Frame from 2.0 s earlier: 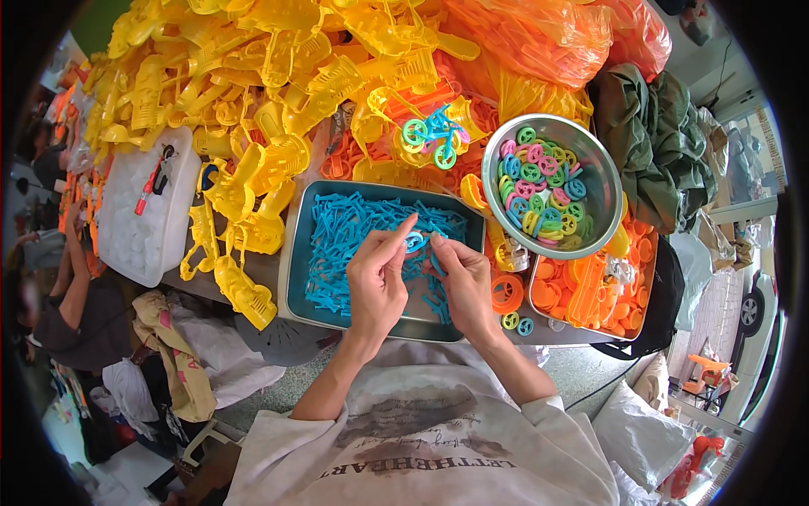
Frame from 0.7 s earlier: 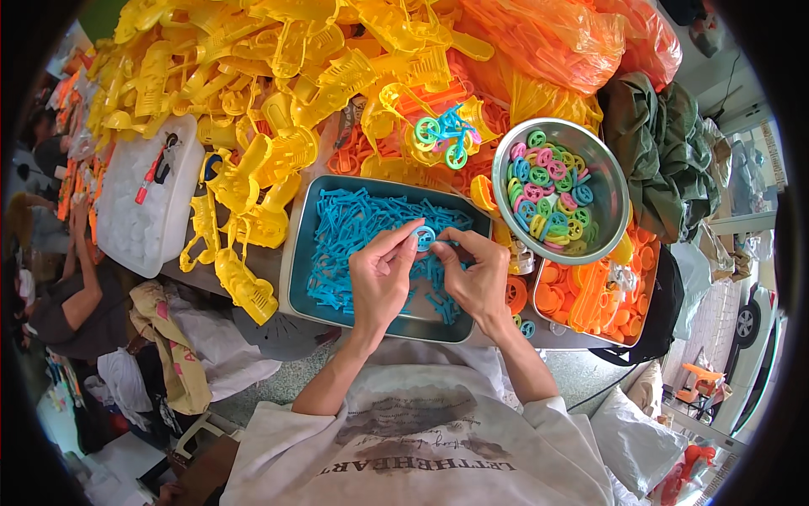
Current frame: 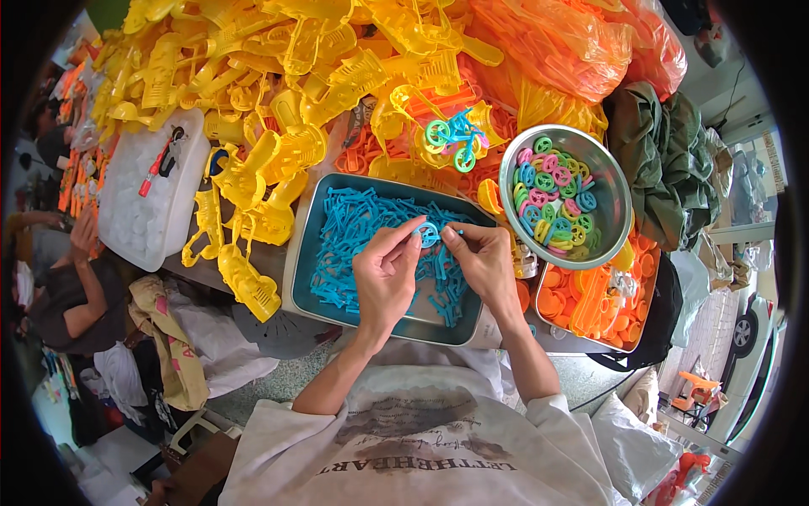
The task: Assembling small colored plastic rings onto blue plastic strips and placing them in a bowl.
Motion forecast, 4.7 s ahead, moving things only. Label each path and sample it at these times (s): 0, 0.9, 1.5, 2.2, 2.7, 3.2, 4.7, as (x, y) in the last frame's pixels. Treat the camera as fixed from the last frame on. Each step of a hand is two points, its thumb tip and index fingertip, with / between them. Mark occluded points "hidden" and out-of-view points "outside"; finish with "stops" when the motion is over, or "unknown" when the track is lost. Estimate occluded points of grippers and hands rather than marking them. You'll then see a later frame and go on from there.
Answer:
blue toy bicycle frame: (445, 235) (435, 239) (431, 239) (426, 246) (427, 241) (423, 239) (487, 267)
small blue plastic wheel: (427, 234) (416, 239) (414, 237) (412, 243) (409, 242) (396, 238) hidden
left hand: (420, 239)/(424, 218) (412, 245)/(413, 226) (403, 238)/(404, 232) (403, 242)/(407, 240) (404, 242)/(406, 230) (397, 241)/(393, 230) (487, 179)/(486, 168)
right hand: (443, 230)/(440, 234) (431, 232)/(429, 239) (437, 237)/(436, 234) (446, 245)/(436, 236) (431, 248)/(430, 232) (427, 264)/(431, 241) (489, 269)/(485, 263)

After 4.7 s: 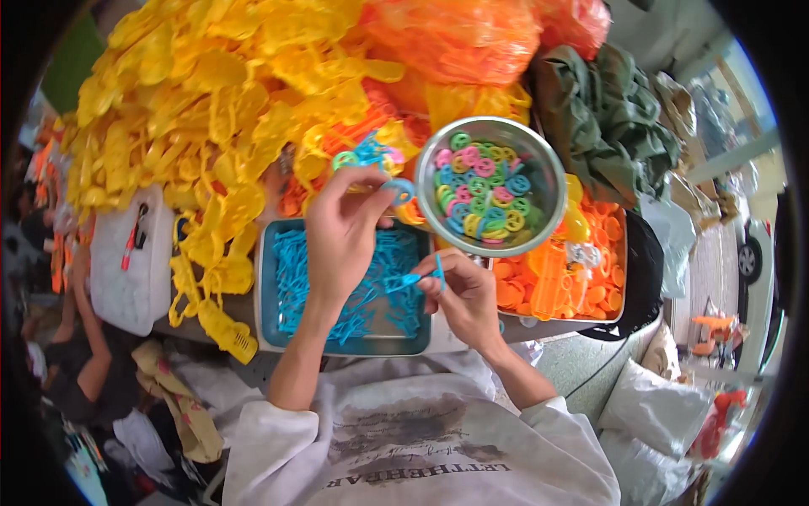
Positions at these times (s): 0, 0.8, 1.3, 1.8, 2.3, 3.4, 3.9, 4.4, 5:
blue toy bicycle frame: (415, 278) (378, 271) (374, 267) (371, 264) (366, 265) (370, 263) (366, 267) (370, 291) (363, 268)
small blue plastic wheel: (398, 192) (343, 272) (342, 270) (344, 270) (340, 273) (349, 271) (345, 272) (341, 292) (339, 277)
left hand: (389, 197)/(385, 187) (338, 274)/(336, 269) (336, 270)/(332, 269) (338, 272)/(333, 272) (334, 271)/(330, 272) (340, 272)/(334, 275) (337, 276)/(331, 267) (342, 291)/(338, 277) (341, 278)/(335, 275)
right hand: (416, 279)/(412, 275) (378, 275)/(378, 273) (371, 270)/(371, 270) (372, 265)/(372, 268) (365, 266)/(364, 276) (370, 263)/(365, 276) (373, 271)/(371, 264) (381, 288)/(370, 273) (377, 280)/(377, 265)

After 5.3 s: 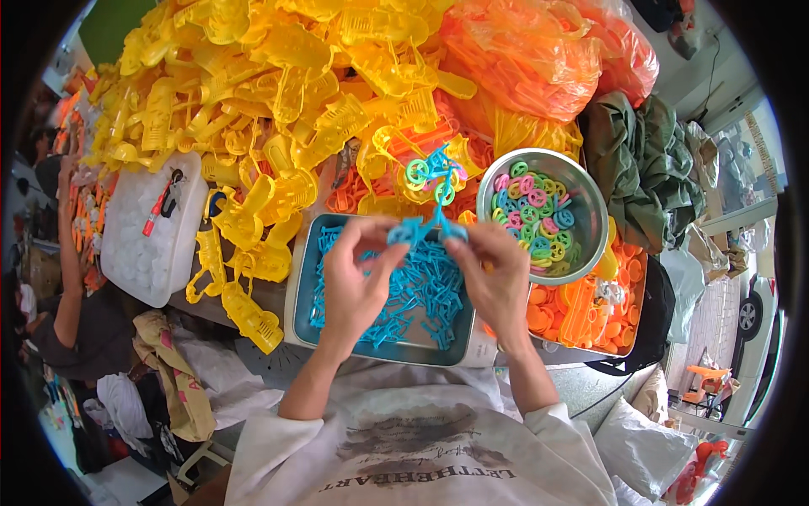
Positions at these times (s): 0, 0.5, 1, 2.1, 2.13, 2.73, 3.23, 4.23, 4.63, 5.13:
blue toy bicycle frame: (427, 226) (430, 141) (436, 154) stops
small blue plastic wheel: (454, 234) (447, 149) hidden hidden hidden hidden hidden hidden hidden hidden
small blue plastic wheel: (401, 235) (409, 146) hidden hidden hidden hidden hidden hidden hidden hidden
blue plastic fork strip: hidden hidden hidden (425, 269) (427, 269) (437, 266) (435, 251) (425, 257) stops
left hand: (403, 241)/(393, 227) (406, 132)/(403, 130) (389, 247)/(387, 235) (413, 266)/(408, 264) (414, 266)/(410, 263) (466, 218)/(467, 208) (383, 285)/(393, 271) (387, 297)/(386, 287) (371, 316)/(372, 296) (314, 299)/(320, 290)
right hand: (448, 242)/(450, 224) (445, 152)/(452, 143) (485, 211)/(483, 196) (421, 281)/(423, 263) (422, 281)/(424, 264) (433, 268)/(441, 260) (441, 263)/(450, 257) (432, 269)/(442, 263) stops

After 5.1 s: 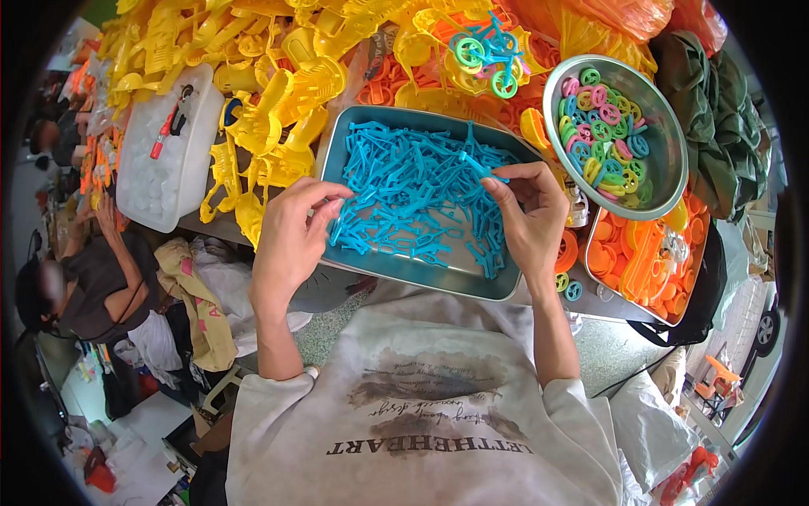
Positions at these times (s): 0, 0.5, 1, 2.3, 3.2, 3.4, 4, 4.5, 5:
blue plastic fork strip: (478, 167) (511, 156) (540, 154) (451, 199) (452, 201) (452, 201) (455, 200) stops
small blue plastic handlebar piece: hidden hidden hidden (412, 172) (441, 194) (444, 193) (447, 195) (450, 198) (452, 201)
left hand: (338, 207)/(346, 197) (396, 189)/(415, 173) (441, 234)/(458, 202) (407, 167)/(405, 163) (433, 198)/(436, 183) (433, 198)/(437, 189) (439, 201)/(445, 188) (442, 198)/(444, 198) (445, 200)/(447, 203)
right hand: (484, 180)/(497, 175) (516, 168)/(521, 168) (549, 172)/(543, 168) (466, 210)/(467, 200) (467, 223)/(460, 213) (470, 223)/(460, 215) (468, 221)/(463, 211) (475, 221)/(468, 219) (476, 221)/(470, 216)

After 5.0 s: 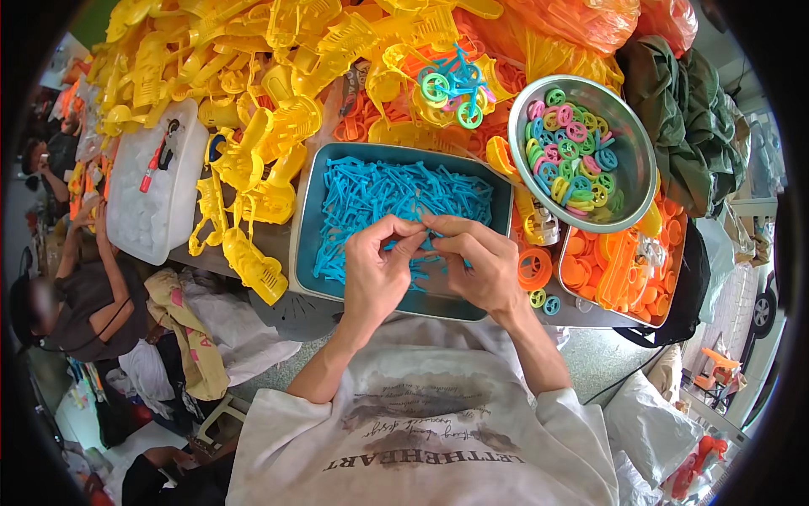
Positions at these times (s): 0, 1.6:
left hand: (420, 229)/(422, 233) (424, 240)/(437, 226)

